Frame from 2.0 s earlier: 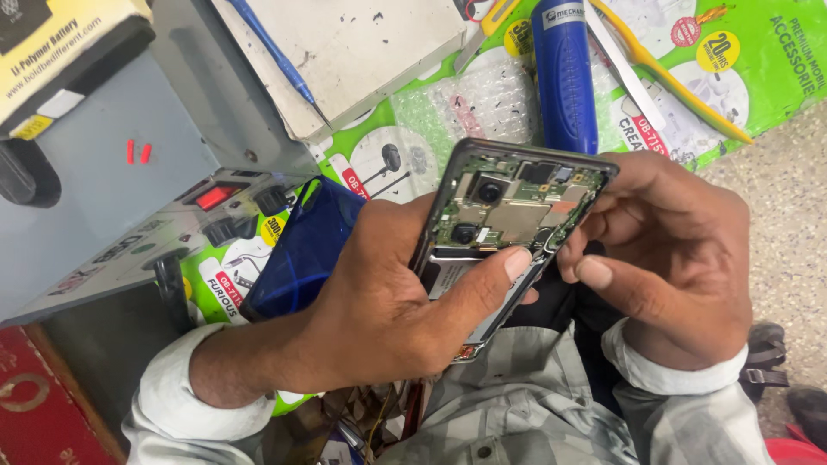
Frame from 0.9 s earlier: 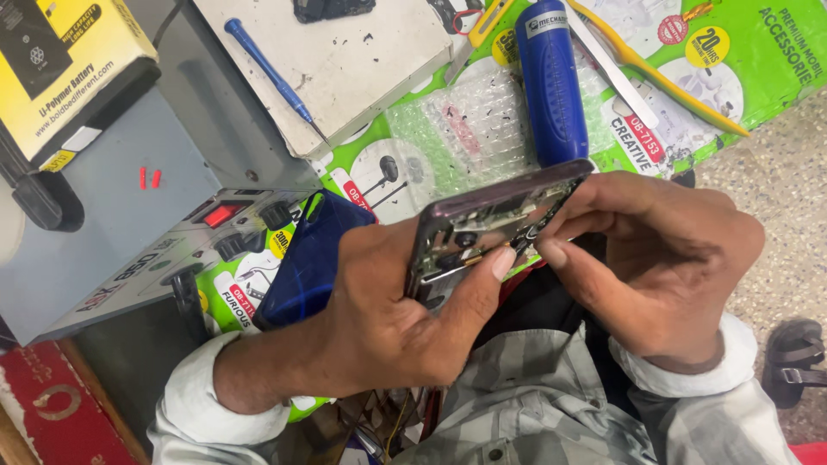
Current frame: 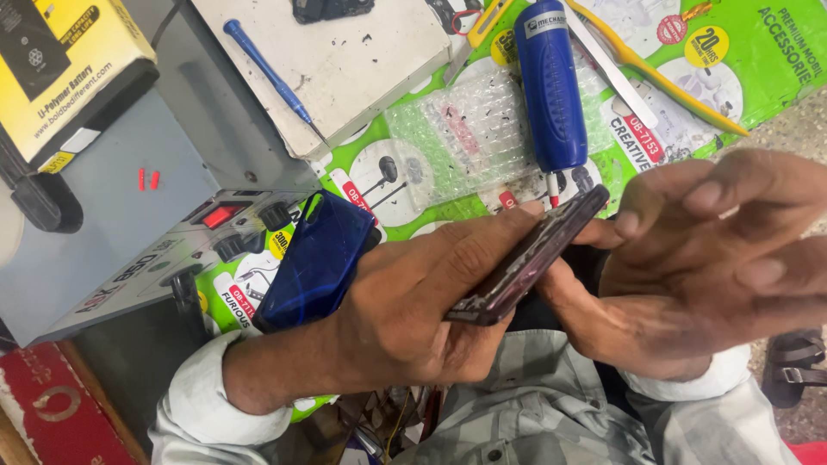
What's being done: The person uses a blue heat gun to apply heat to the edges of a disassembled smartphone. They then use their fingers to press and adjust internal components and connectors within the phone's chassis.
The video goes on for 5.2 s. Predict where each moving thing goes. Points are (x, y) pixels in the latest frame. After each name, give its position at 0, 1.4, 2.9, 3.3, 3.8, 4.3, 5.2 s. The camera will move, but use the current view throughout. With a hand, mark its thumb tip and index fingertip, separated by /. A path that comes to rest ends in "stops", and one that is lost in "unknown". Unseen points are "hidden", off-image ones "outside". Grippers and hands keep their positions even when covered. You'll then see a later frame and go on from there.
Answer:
disassembled purple smartphone: (527, 256) (501, 241) (514, 236) (514, 236) (515, 232) (498, 235) (498, 227)
left hand: (513, 273)/(525, 198) (510, 276)/(519, 236) (514, 270)/(521, 213) (516, 265)/(522, 213) (515, 260)/(516, 208) (510, 259)/(518, 224) (512, 242)/(526, 211)
right hand: (543, 254)/(712, 247) (563, 248)/(664, 173) (559, 240)/(627, 186) (557, 236)/(629, 182) (554, 227)/(630, 186) (568, 222)/(594, 183) (585, 214)/(663, 167)

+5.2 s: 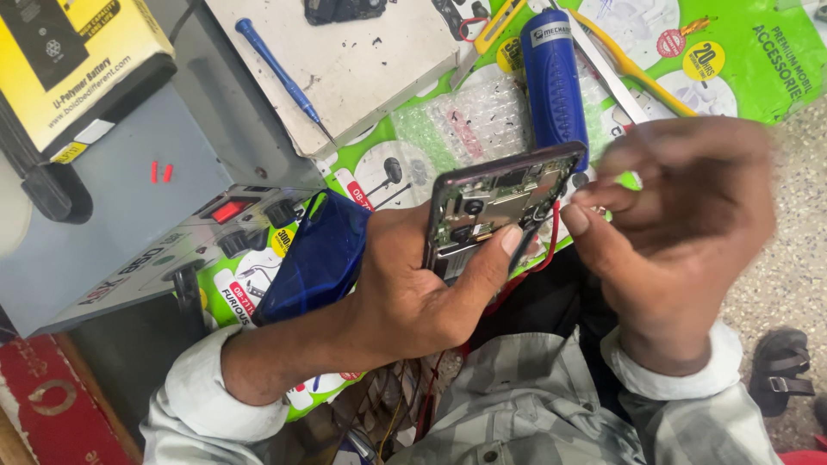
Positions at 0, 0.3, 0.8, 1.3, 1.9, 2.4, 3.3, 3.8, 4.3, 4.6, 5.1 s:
disassembled purple smartphone: (496, 222) (521, 222) (525, 231) (523, 223) (519, 222) (522, 223) (494, 231) (496, 233) (498, 231) (497, 237) (502, 230)
left hand: (510, 237)/(524, 207) (516, 243)/(530, 179) (513, 251)/(533, 181) (510, 245)/(524, 179) (514, 242)/(523, 177) (516, 242)/(526, 180) (509, 242)/(533, 215) (514, 249)/(537, 217) (519, 248)/(536, 220) (514, 246)/(539, 222) (515, 247)/(530, 222)
right hand: (583, 212)/(658, 166) (567, 227)/(751, 201) (564, 217)/(744, 161) (568, 216)/(776, 165) (562, 209)/(735, 166) (564, 214)/(731, 145) (553, 213)/(555, 181) (554, 214)/(554, 178) (554, 219)/(548, 195) (565, 226)/(547, 192) (563, 219)/(568, 186)

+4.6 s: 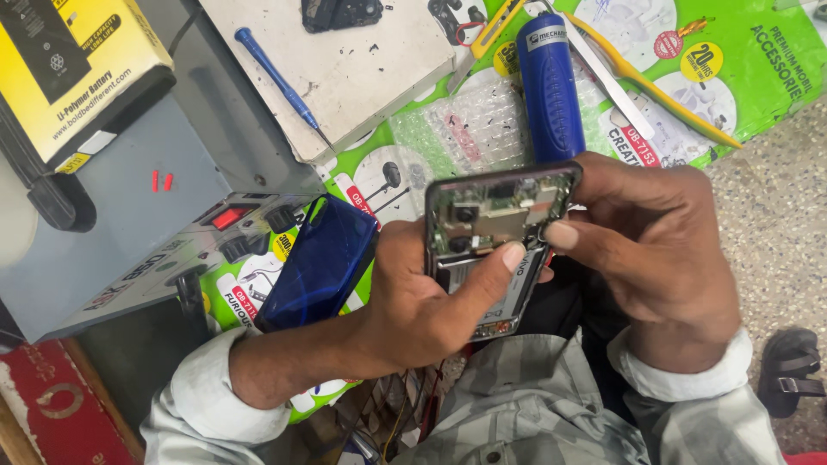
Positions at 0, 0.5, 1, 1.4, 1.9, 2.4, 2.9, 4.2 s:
left hand: (513, 255)/(538, 231) (514, 256)/(529, 231) (514, 261)/(529, 240) (517, 264)/(528, 245) (512, 261)/(529, 226) (518, 259)/(535, 234) (518, 261)/(530, 241) (512, 267)/(543, 227)
right hand: (564, 235)/(546, 202) (562, 228)/(566, 195) (559, 230)/(562, 204) (561, 231)/(558, 195) (558, 225)/(561, 202) (564, 220)/(564, 190) (573, 229)/(568, 211) (587, 233)/(570, 214)

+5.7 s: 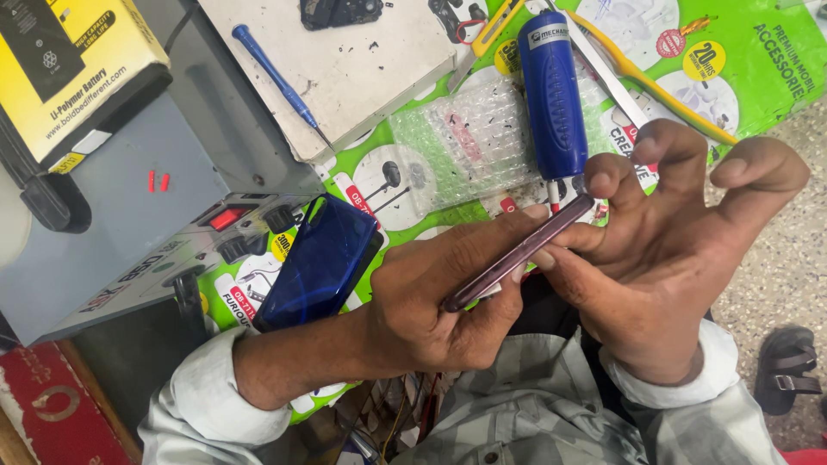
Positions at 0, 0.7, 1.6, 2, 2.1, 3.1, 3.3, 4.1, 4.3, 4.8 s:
disassembled purple smartphone: (517, 253) (513, 237) (488, 227) (496, 230) (499, 235) (515, 250) (519, 252) (506, 246) stops
left hand: (513, 263)/(526, 210) (514, 257)/(519, 200) (508, 254)/(509, 232) (513, 260)/(517, 237) (517, 262)/(522, 239) (524, 274)/(529, 258) (527, 277)/(523, 257) (521, 264)/(545, 233) (517, 263)/(537, 245) (524, 267)/(528, 246)
right hand: (554, 248)/(719, 172) (551, 233)/(697, 195) (542, 237)/(545, 211) (577, 228)/(581, 190) (581, 213)/(582, 182) (591, 235)/(593, 207) (587, 233)/(594, 211) (584, 227)/(586, 203) (579, 237)/(580, 192) (572, 237)/(576, 199)

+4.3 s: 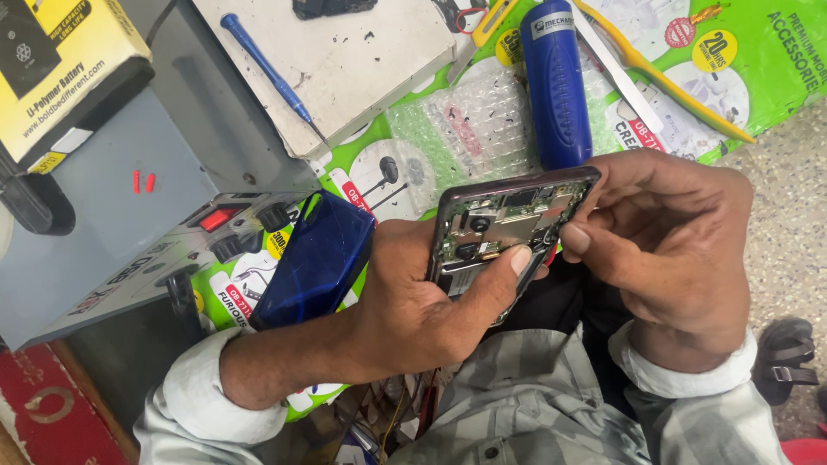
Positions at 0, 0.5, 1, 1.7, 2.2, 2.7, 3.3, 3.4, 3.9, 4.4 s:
disassembled purple smartphone: (504, 239) (510, 239) (513, 241) (504, 242) (484, 224) (495, 224) (495, 224) (496, 227) (503, 245) (505, 251)
left hand: (517, 259)/(537, 240) (523, 263)/(528, 242) (527, 267)/(528, 249) (518, 257)/(538, 227) (504, 238)/(521, 216) (513, 247)/(514, 226) (509, 246)/(507, 195) (509, 246)/(508, 181) (510, 260)/(503, 190) (511, 266)/(506, 196)
right hand: (580, 232)/(581, 186) (573, 232)/(577, 193) (581, 232)/(583, 194) (580, 224)/(574, 191) (549, 233)/(580, 177) (540, 222)/(565, 184) (533, 230)/(561, 199) (536, 229)/(559, 203) (534, 253)/(563, 220) (539, 250)/(564, 223)

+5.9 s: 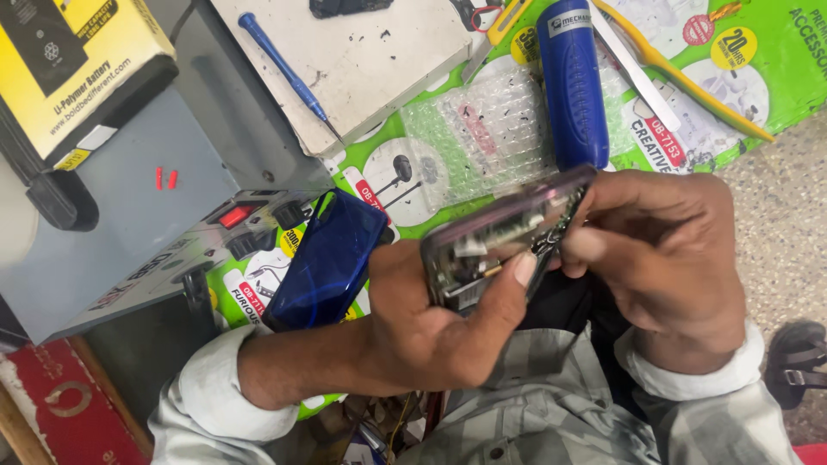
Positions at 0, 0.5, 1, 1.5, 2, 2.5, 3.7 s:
left hand: (520, 269)/(532, 229) (521, 266)/(528, 248) (528, 270)/(527, 236) (523, 273)/(522, 240) (533, 264)/(532, 206) (518, 260)/(524, 238) (520, 268)/(523, 234)
right hand: (572, 236)/(563, 211) (581, 246)/(566, 226) (559, 250)/(555, 219) (567, 255)/(557, 223) (563, 250)/(545, 209) (547, 251)/(549, 221) (554, 248)/(538, 212)

